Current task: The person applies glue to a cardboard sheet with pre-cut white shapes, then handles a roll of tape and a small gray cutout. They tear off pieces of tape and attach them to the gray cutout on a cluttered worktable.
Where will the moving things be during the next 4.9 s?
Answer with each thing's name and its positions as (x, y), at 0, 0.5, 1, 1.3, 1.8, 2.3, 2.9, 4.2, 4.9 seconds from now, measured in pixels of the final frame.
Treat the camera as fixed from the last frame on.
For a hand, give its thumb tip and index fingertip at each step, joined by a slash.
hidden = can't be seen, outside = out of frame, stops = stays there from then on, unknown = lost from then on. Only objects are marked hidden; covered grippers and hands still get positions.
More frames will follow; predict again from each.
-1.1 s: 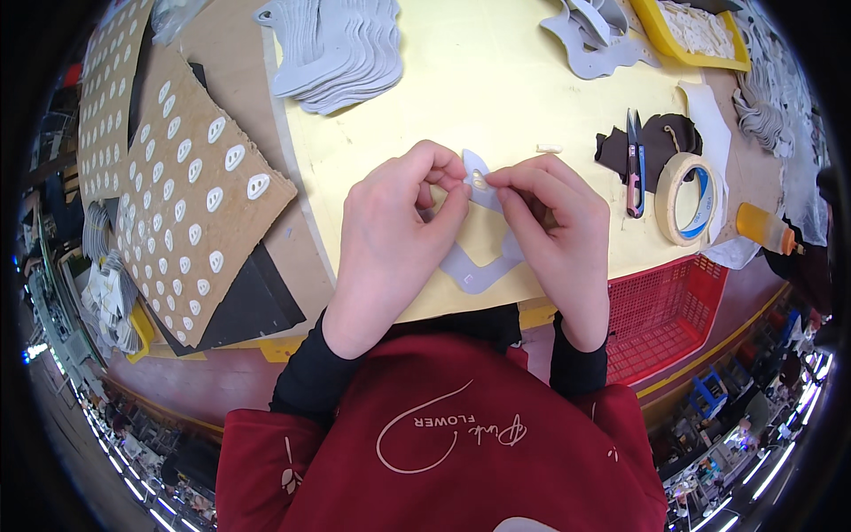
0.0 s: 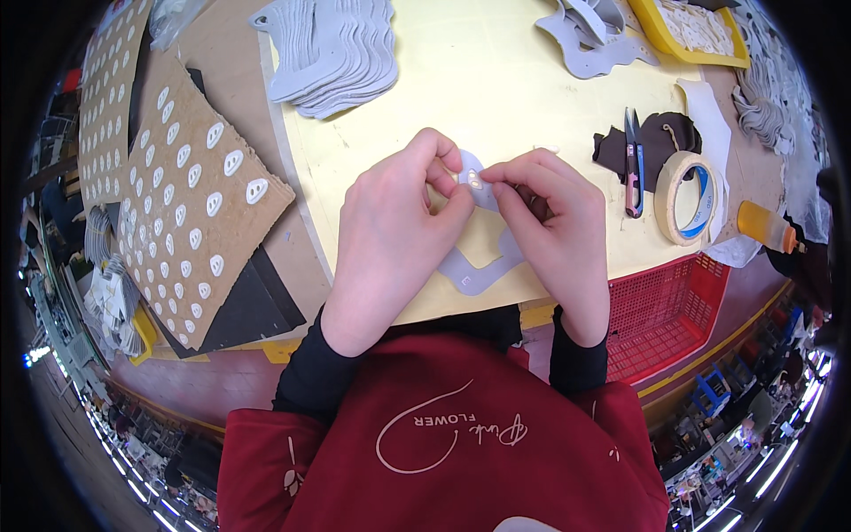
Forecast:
left hand: (454, 194)/(449, 173) (454, 185)/(468, 163) (460, 189)/(469, 166) (465, 192)/(469, 166) (465, 194)/(468, 163) (463, 198)/(459, 139) (465, 196)/(457, 128) (451, 187)/(442, 126) (467, 185)/(446, 116)

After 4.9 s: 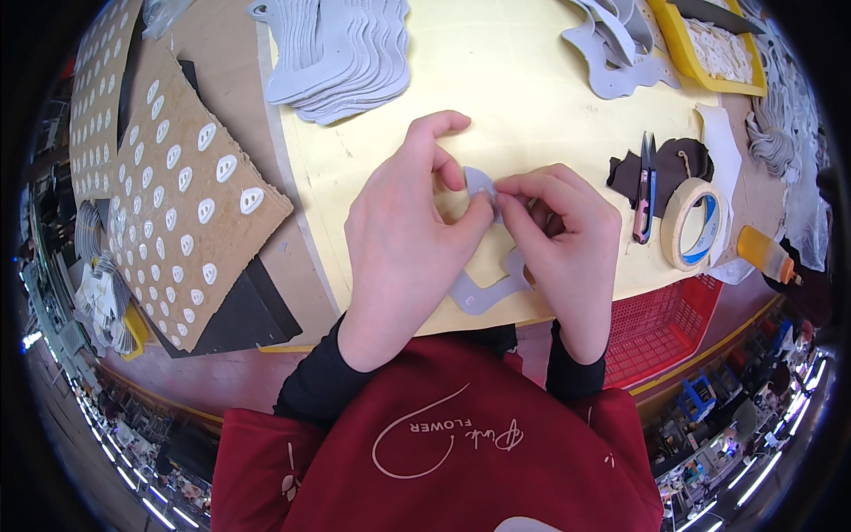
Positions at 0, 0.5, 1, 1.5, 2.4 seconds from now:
left hand: (475, 200)/(458, 126) (474, 201)/(457, 131) (472, 199)/(459, 135) (454, 197)/(451, 132) (458, 190)/(449, 115)
right hand: (510, 202)/(507, 190) (506, 202)/(508, 191) (526, 234)/(508, 192) (524, 250)/(511, 191) (519, 247)/(510, 195)

